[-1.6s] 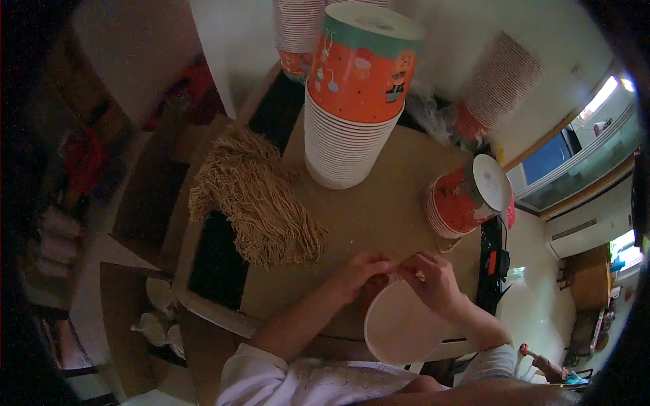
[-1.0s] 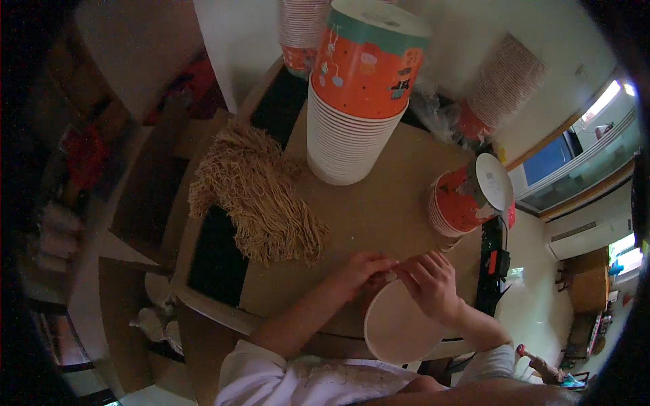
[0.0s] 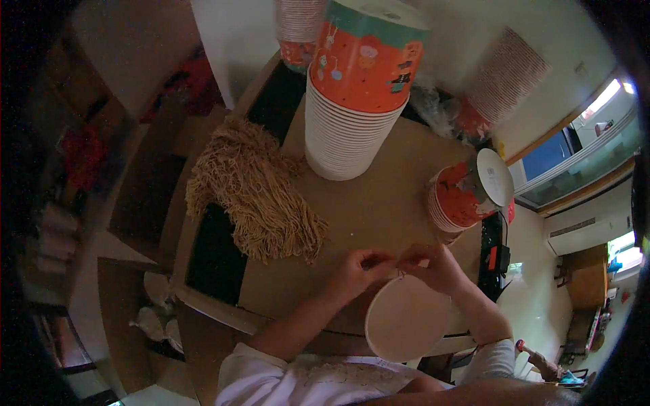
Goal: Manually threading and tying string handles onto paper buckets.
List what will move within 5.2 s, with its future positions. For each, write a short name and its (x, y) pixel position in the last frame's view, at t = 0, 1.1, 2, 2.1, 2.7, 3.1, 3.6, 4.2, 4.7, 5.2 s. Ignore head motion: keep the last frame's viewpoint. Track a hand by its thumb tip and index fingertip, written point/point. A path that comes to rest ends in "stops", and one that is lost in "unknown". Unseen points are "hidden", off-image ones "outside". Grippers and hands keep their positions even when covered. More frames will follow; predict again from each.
left hand: (390, 267)/(391, 262) (386, 263)/(386, 256) (391, 272)/(391, 265) (391, 273)/(391, 265) (387, 271)/(389, 266) (383, 266)/(384, 261) (388, 271)/(386, 264) (381, 264)/(382, 264) (382, 256)/(380, 252) (387, 255)/(390, 254)

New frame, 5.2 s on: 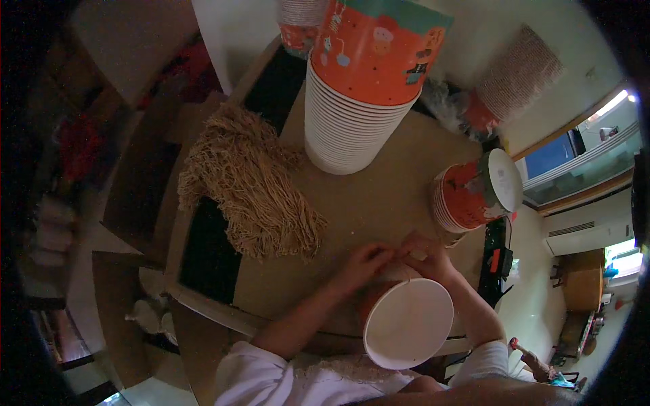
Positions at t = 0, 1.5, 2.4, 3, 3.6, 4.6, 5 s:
orange and green paper bucket: (407, 322) (402, 327) (403, 330) (396, 319) (408, 302) (415, 334) (415, 334)
tan string handle: (402, 264) (394, 265) (393, 262) (400, 233) (409, 284) (432, 307) (441, 303)
left hand: (389, 256)/(392, 254) (386, 251)/(383, 251) (381, 242)/(378, 242) (384, 231)/(379, 227) (394, 293)/(393, 289) (400, 341)/(410, 336) (399, 363)/(411, 356)
right hand: (402, 262)/(401, 257) (405, 284)/(404, 280) (408, 286)/(407, 283) (427, 284)/(431, 274) (444, 296)/(448, 291) (460, 256)/(448, 261) (471, 230)/(467, 236)

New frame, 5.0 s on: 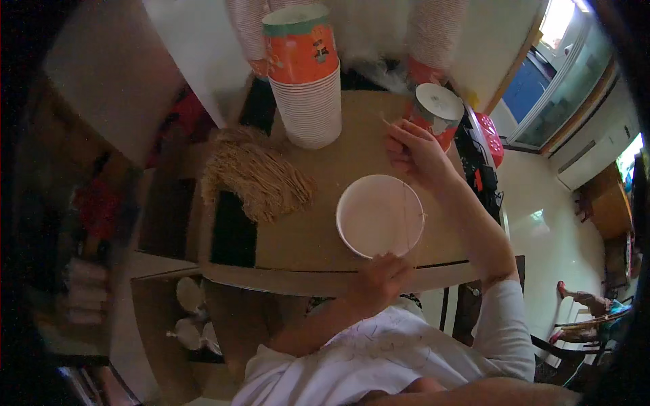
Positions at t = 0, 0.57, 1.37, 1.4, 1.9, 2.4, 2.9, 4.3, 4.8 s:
orange and green paper bucket: (380, 216) (380, 216) (380, 216) (380, 216) (380, 216) (380, 216) (380, 216) (388, 232) (391, 234)
tan string handle: (404, 198) (375, 201) (378, 202) (377, 202) (366, 202) (352, 213) (343, 217) (360, 195) (366, 187)
left hand: (402, 282)/(409, 269) (355, 204)/(362, 203) (372, 202)/(370, 206) (372, 203)/(369, 205) (364, 206)/(358, 206) (329, 215)/(329, 210) (332, 225)/(333, 216) (351, 188)/(354, 188) (365, 180)/(367, 180)
right hand: (394, 126)/(393, 132) (393, 197)/(392, 201) (387, 202)/(385, 201) (386, 201)/(384, 201) (373, 204)/(374, 202) (354, 215)/(356, 214) (347, 220)/(348, 219) (369, 190)/(370, 188) (370, 179)/(374, 183)

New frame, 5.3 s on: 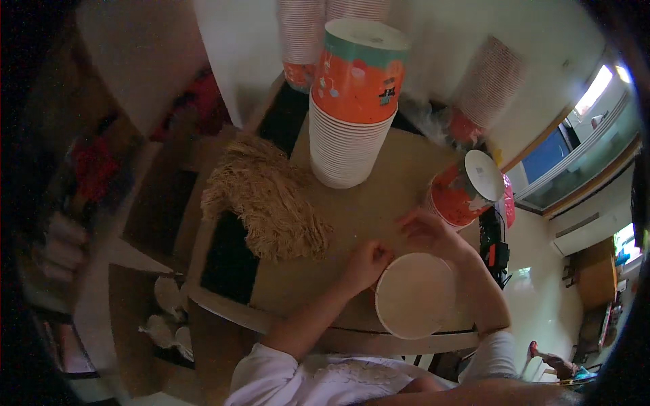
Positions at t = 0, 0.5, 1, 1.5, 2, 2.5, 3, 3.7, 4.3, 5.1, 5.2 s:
orange and green paper bucket: (415, 295) (412, 297) (412, 298) (404, 301) (402, 303) stops
tan string handle: (393, 242) (394, 247) (384, 259) (383, 255) (386, 259) (386, 259) (386, 260) (384, 261) (387, 261) (382, 258) (382, 258)
left hand: (387, 254)/(384, 253) (390, 255)/(386, 252) (377, 254)/(375, 253) (374, 268)/(381, 258) (381, 261)/(381, 259) (379, 257)/(382, 257) (379, 252)/(384, 258) (376, 257)/(383, 260) stops
right hand: (408, 237)/(403, 228) (405, 241)/(404, 240) (396, 249)/(397, 248) (389, 250)/(386, 249) (391, 252)/(391, 252) (396, 253)/(395, 251) (396, 257)/(397, 254) (395, 266)/(392, 258) (397, 257)/(393, 252) (388, 255)/(389, 256) (389, 256)/(389, 256)

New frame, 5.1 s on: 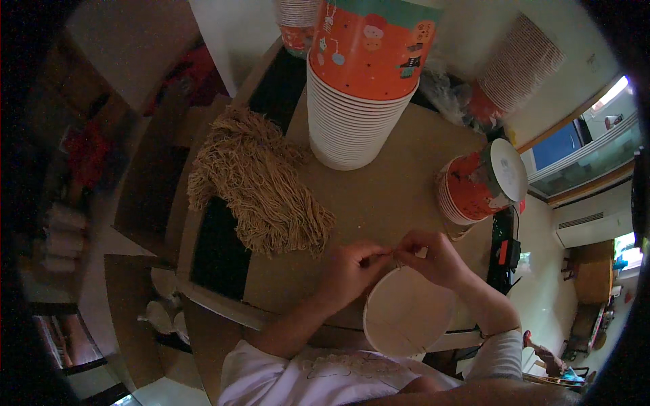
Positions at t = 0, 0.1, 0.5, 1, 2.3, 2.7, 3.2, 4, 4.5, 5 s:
orange and green paper bucket: (408, 310) (408, 309) (408, 310) (409, 311) (408, 312) (408, 312) (395, 313) (392, 315) (383, 321) (393, 319)
tan string handle: (394, 256) (394, 255) (390, 263) (392, 265) (387, 286) (389, 293) (389, 260) (373, 269) (391, 267) (398, 264)
left hand: (386, 260)/(385, 251) (386, 259)/(385, 251) (377, 255)/(377, 249) (382, 258)/(381, 246) (374, 245)/(374, 243) (382, 249)/(382, 249) (384, 250)/(383, 252) (369, 253)/(368, 251) (381, 262)/(382, 250) (391, 260)/(394, 252)
right hand: (401, 254)/(401, 254) (402, 254)/(402, 254) (396, 259)/(400, 259) (397, 261)/(397, 261) (394, 260)/(395, 259) (398, 259)/(399, 261) (400, 255)/(399, 257) (400, 263)/(399, 264) (409, 267)/(406, 259) (405, 267)/(406, 264)

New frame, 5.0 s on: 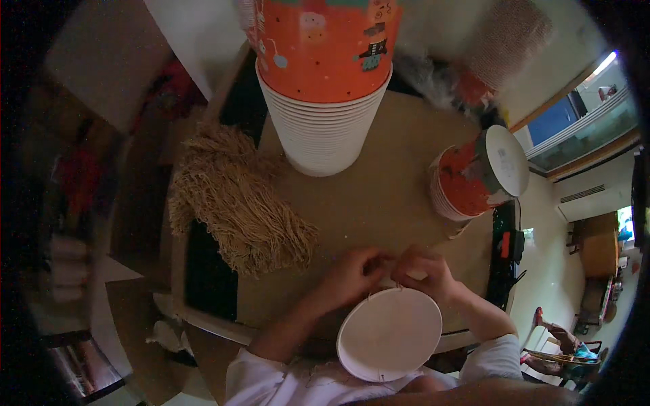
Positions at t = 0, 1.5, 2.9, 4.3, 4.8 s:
orange and green paper bucket: (389, 333) (381, 324) (407, 337) (520, 163) (505, 163)
left hand: (383, 270)/(386, 260) (361, 255)/(360, 251) (389, 356)/(406, 355) (436, 184)/(433, 178) (436, 161)/(435, 161)
right hand: (397, 278)/(399, 275) (417, 281)/(419, 280) (442, 293)/(442, 277) (559, 200)/(561, 183) (546, 199)/(546, 182)

